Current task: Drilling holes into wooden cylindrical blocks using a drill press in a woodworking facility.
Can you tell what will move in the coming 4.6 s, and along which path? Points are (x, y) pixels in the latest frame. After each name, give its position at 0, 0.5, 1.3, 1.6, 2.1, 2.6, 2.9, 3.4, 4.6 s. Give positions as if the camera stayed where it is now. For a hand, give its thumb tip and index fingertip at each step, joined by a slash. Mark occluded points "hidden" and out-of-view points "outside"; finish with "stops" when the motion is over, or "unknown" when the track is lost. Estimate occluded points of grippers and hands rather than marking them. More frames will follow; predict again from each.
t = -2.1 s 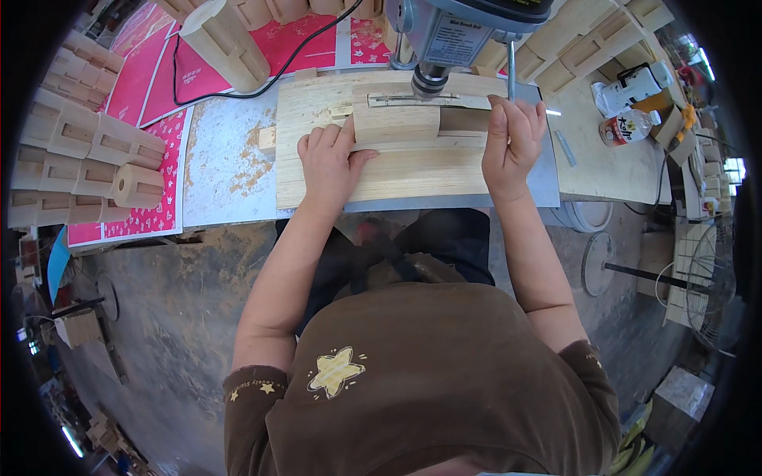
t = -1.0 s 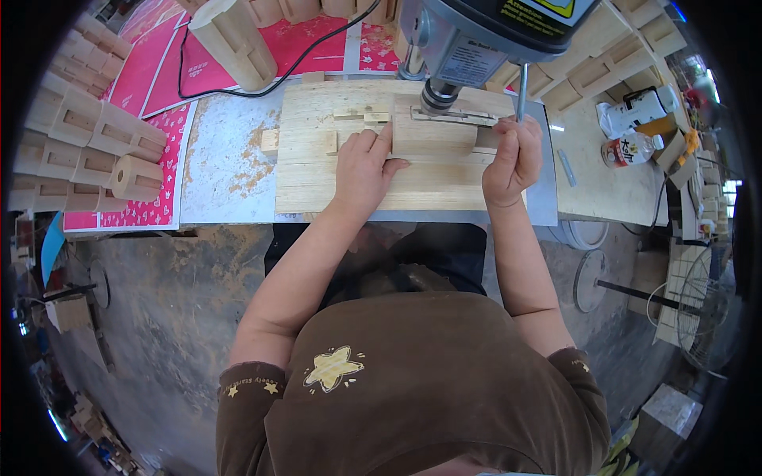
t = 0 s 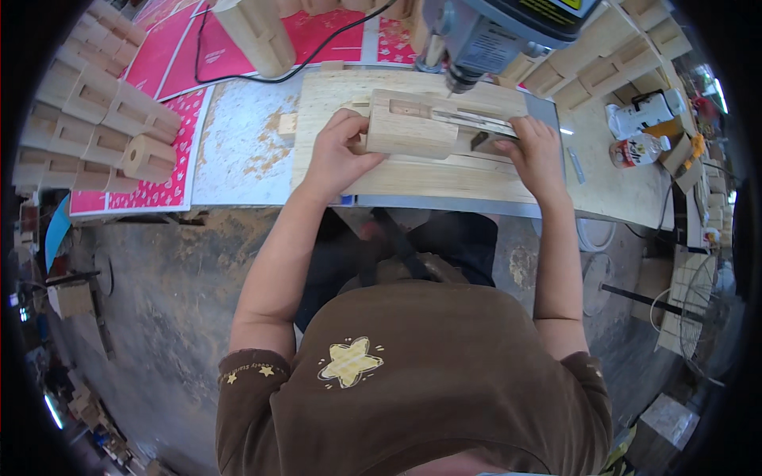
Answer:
slotted wooden cylinder block: (411, 125) (222, 167) (121, 148) (120, 150) stops
slotted wooden cylinder block: (244, 14) (244, 14) (244, 14) (244, 14) (257, 9) (281, 87) (355, 174) (374, 165) (421, 115)
wooden sliding jig with guide arm: (476, 139) (450, 177) (441, 177) (445, 178) (444, 177) (445, 182) (446, 173) (456, 175) (473, 124)
left hand: (383, 152)/(374, 126) (211, 169)/(202, 162) (125, 142)/(109, 139) (127, 135)/(106, 135) (275, 28)/(235, 19) (267, 84)/(253, 65) (342, 163)/(340, 139) (376, 135)/(379, 129) (396, 154)/(380, 109)
right hand: (498, 142)/(507, 125) (497, 175)/(503, 156) (492, 179)/(497, 158) (494, 179)/(499, 159) (490, 181)/(496, 160) (486, 185)/(492, 163) (482, 173)/(489, 151) (487, 177)/(495, 155) (567, 66)/(588, 45)

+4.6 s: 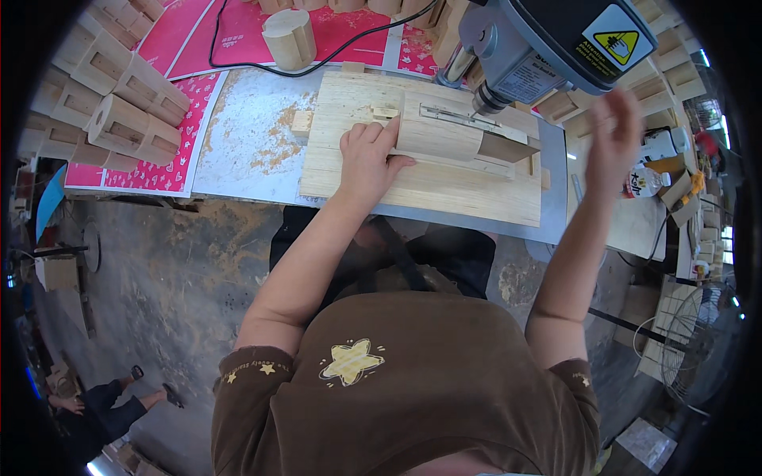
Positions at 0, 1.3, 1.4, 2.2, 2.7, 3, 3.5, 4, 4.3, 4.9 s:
slotted wooden cylinder block: (439, 129) (467, 137) (467, 136) (461, 136) (464, 137) (364, 146) (391, 184) (462, 149) (442, 128) (441, 130)
wooden sliding jig with guide arm: (489, 144) (513, 152) (513, 152) (507, 151) (510, 152) (477, 171) (454, 193) (505, 166) (488, 144) (490, 147)
metal drill press feed lever: hidden hidden hidden (592, 102) hidden hidden hidden hidden hidden (615, 95)
left hand: (409, 164)/(400, 118) (431, 164)/(430, 124) (431, 164)/(430, 124) (426, 164)/(426, 123) (432, 163)/(426, 134) (340, 173)/(330, 159) (365, 159)/(357, 179) (430, 194)/(423, 142) (413, 164)/(401, 117) (409, 162)/(398, 119)
right hand: (590, 102)/(612, 84) (626, 13)/(617, 24) (625, 14)/(616, 25) (615, 100)/(603, 92) (535, 126)/(540, 120) (520, 183)/(528, 167) (495, 198)/(503, 178) (515, 171)/(523, 148) (500, 147)/(510, 119) (638, 78)/(625, 72)

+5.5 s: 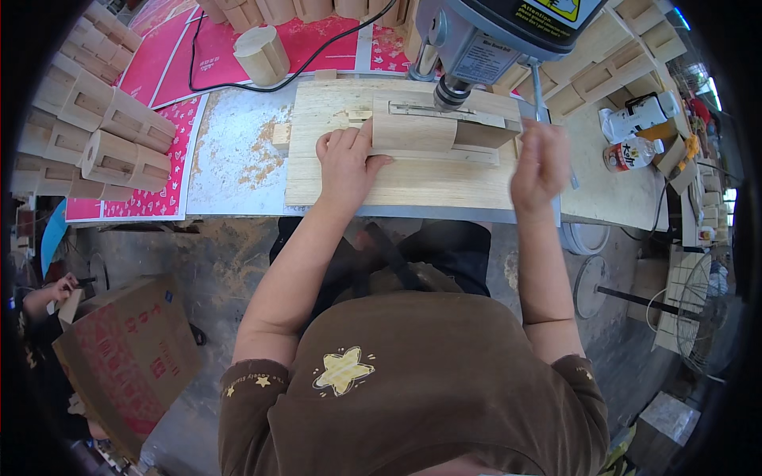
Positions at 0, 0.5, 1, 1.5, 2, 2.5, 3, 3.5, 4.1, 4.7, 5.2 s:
slotted wooden cylinder block: (413, 124) (445, 125) (445, 126) (443, 125) (301, 144) (358, 185) (442, 140) (414, 124) (412, 125) (416, 125) (441, 126)
wooden sliding jig with guide arm: (464, 133) (493, 136) (492, 135) (493, 136) (451, 163) (429, 185) (489, 152) (466, 133) (463, 133) (467, 134) (491, 137)
metal drill press feed lever: (537, 90) (586, 40) (531, 91) hidden hidden hidden hidden hidden (546, 82) (578, 61) (554, 75)
left hand: (388, 160)/(372, 119) (414, 160)/(403, 120) (415, 157)/(402, 118) (420, 156)/(405, 123) (287, 164)/(275, 157) (333, 163)/(330, 186) (417, 192)/(399, 139) (387, 161)/(373, 119) (385, 161)/(370, 121) (388, 161)/(374, 122) (412, 159)/(400, 122)
right hand: (530, 126)/(529, 119) (599, 13)/(588, 20) (516, 125)/(512, 122) outside (497, 165)/(504, 148) (465, 183)/(471, 162) (494, 156)/(501, 131) (526, 101)/(538, 78) (559, 113)/(546, 110) (599, 34)/(583, 40) (585, 84)/(567, 84)

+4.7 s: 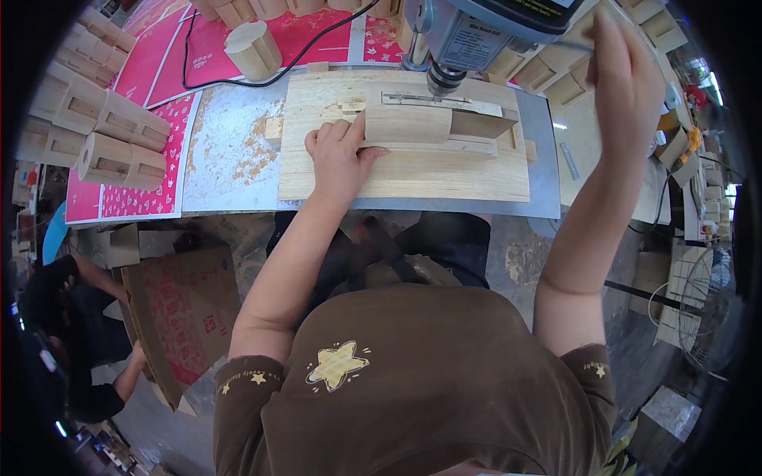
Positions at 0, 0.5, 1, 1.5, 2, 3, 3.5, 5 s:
slotted wooden cylinder block: (408, 115) (434, 116) (436, 116) (435, 117) (248, 143) (68, 149) (58, 167) (58, 167)
slotted wooden cylinder block: (252, 52) (252, 52) (252, 52) (252, 52) (252, 52) (252, 52) (252, 52) (351, 173)
wooden sliding jig with guide arm: (461, 124) (485, 126) (486, 126) (486, 127) (442, 166) (433, 178) (436, 176) (434, 169)
metal drill press feed lever: (571, 45) (546, 60) (544, 68) hidden hidden hidden hidden hidden
left hand: (381, 153)/(366, 114) (405, 151)/(392, 114) (406, 151)/(393, 114) (412, 150)/(399, 120) (237, 143)/(228, 137) (73, 154)/(63, 153) (100, 89)/(80, 86) (357, 155)/(355, 143)
right hand: (592, 17)/(576, 24) (579, 68)/(560, 69) (566, 89)/(552, 85) (523, 68)/(523, 52) (496, 166)/(500, 147) (489, 180)/(493, 157) (488, 180)/(493, 159) (473, 168)/(477, 145)

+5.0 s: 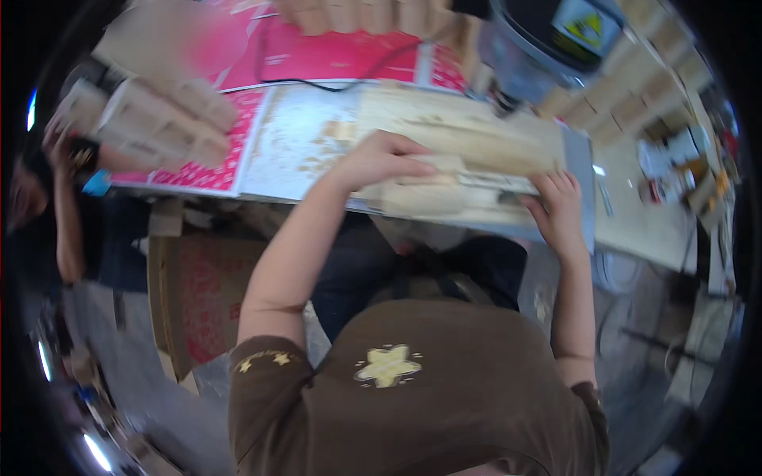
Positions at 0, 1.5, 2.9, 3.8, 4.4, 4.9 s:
slotted wooden cylinder block: (423, 186) (482, 145) (500, 149) (513, 152) (468, 151) (405, 179)
wooden sliding jig with guide arm: (494, 196) (526, 161) (544, 163) (556, 166) (533, 171) (491, 202)
left hand: (433, 170)/(430, 160) (451, 176)/(446, 133) (473, 180)/(468, 144) (492, 178)/(485, 139) (448, 174)/(437, 150) (376, 160)/(375, 175)
right hand: (528, 201)/(534, 180) (641, 79)/(643, 65) (635, 37)/(626, 44) (632, 42)/(627, 40) (561, 174)/(567, 161) (528, 206)/(540, 185)

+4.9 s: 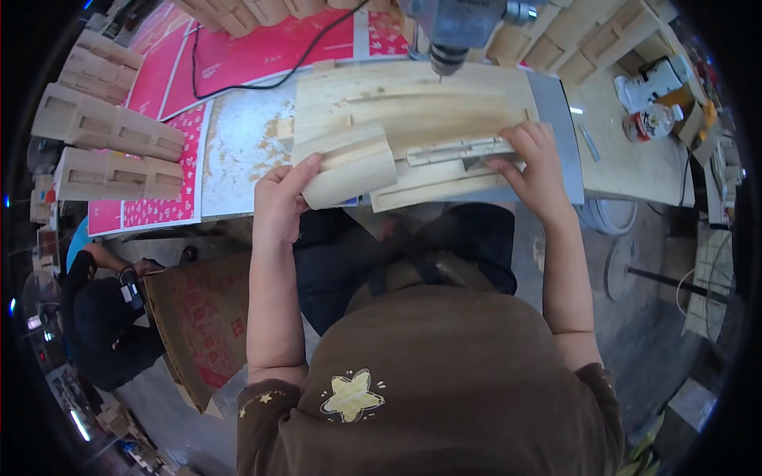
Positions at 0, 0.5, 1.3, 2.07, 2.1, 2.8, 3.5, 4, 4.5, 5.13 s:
slotted wooden cylinder block: (346, 165) (402, 161) (421, 106) (422, 106) (424, 106) (457, 103) (460, 101) (455, 100) (347, 139) (399, 148)
wooden sliding jig with guide arm: (452, 165) (466, 160) (472, 111) (476, 112) (477, 111) (509, 112) (520, 112) (514, 111) (464, 136) (462, 150)
metal drill press feed lever: hidden hidden hidden (540, 55) (537, 57) (551, 60) (561, 62) hidden hidden hidden
left hand: (311, 154)/(316, 169) (375, 147)/(368, 168) (404, 147)/(381, 106) (403, 145)/(384, 103) (403, 145)/(384, 103) (433, 140)/(415, 99) (442, 143)/(423, 94) (446, 139)/(427, 99) (330, 164)/(317, 152) (365, 123)/(365, 146)
right hand: (496, 161)/(505, 135) (500, 163)/(505, 136) (496, 98)/(500, 67) (534, 95)/(529, 83) (525, 95)/(522, 83) outside (578, 94)/(566, 79) outside (518, 138)/(522, 119) (497, 152)/(501, 128)

